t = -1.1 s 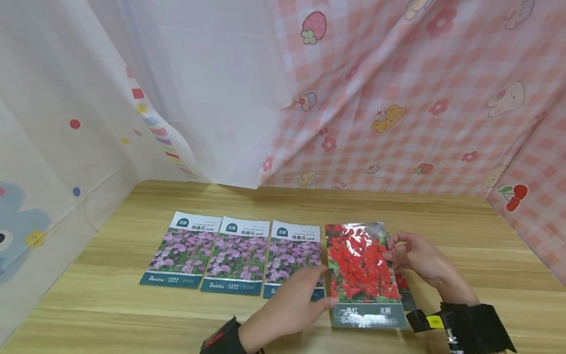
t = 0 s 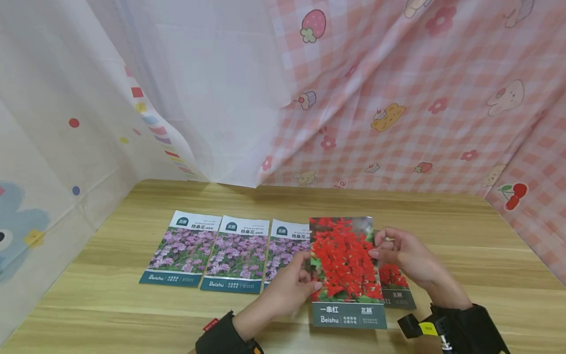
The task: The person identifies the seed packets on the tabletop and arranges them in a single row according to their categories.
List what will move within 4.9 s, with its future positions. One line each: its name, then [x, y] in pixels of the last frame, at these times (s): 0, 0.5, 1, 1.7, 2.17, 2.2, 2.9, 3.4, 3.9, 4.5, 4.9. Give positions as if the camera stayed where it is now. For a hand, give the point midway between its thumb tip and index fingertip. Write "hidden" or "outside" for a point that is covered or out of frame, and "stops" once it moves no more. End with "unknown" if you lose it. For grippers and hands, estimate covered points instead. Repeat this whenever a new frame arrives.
red flower seed packet: [346, 271] [342, 271] [337, 268] [322, 260] [317, 258] stops
red flower seed packet: [391, 275] [391, 275] [391, 275] [391, 275] [391, 275] [391, 275] [391, 275] [375, 267] [383, 264] [405, 260] [417, 260]
left hand: [316, 264] [314, 270] [310, 268] [299, 259] stops
right hand: [366, 246] [365, 248] [358, 247] [356, 247] [354, 249] [354, 249] [347, 256] [342, 266] [349, 263] [370, 255] [380, 251]

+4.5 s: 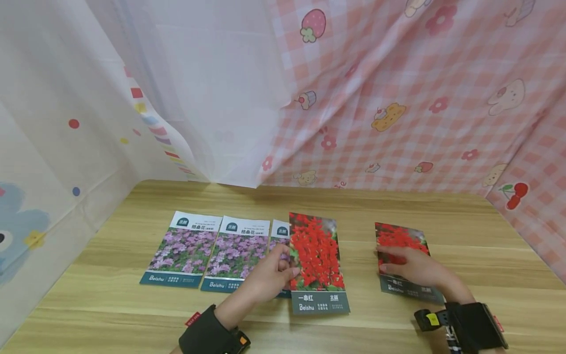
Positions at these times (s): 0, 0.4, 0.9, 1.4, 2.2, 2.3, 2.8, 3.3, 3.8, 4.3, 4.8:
red flower seed packet: [317, 263] [317, 263] [317, 262] [318, 262] [322, 263] [323, 263] [323, 263] [325, 264] [326, 263] [332, 254] [345, 248]
red flower seed packet: [406, 261] [418, 261] stops

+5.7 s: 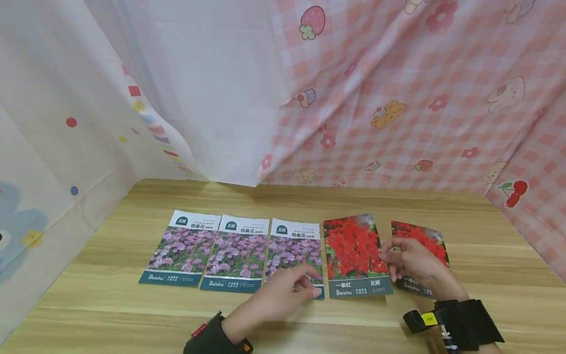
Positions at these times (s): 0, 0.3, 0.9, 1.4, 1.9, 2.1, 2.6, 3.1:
left hand: [319, 281] [332, 303] [335, 322] [333, 323] [334, 324] [335, 323] [341, 321] [352, 315]
right hand: [373, 252] [373, 255] [372, 258] [371, 261] [374, 258] [376, 255] [386, 248] [406, 242]

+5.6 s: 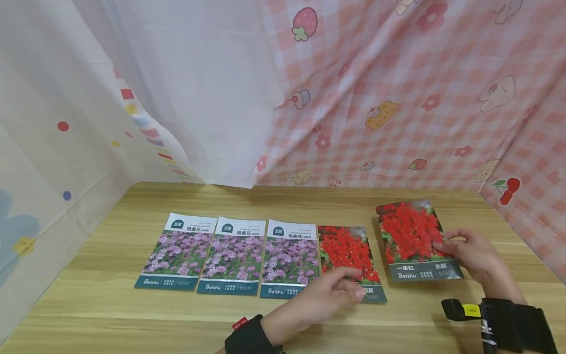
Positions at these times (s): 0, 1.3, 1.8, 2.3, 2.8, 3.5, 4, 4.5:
red flower seed packet: hidden [374, 234] [372, 236] [375, 234] [391, 226] [406, 230] [409, 243] [408, 254]
left hand: [359, 279] [341, 264] [338, 265] [341, 266] [347, 270] [365, 303] [371, 321] [377, 336]

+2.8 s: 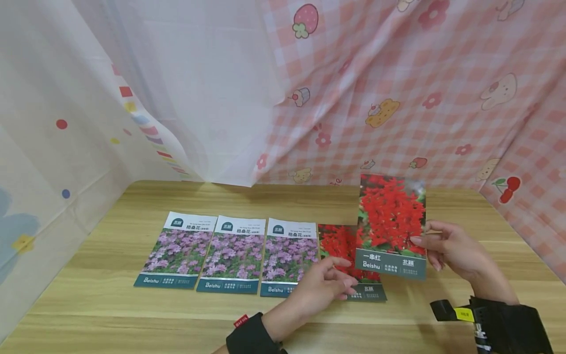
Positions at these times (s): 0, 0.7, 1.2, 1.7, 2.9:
red flower seed packet: [391, 225] [406, 229] [410, 242] [408, 253] [404, 262]
left hand: [347, 269] [365, 302] [371, 320] [377, 335] [386, 340]
right hand: [408, 237] [421, 238] [422, 248] [419, 258] [420, 263]

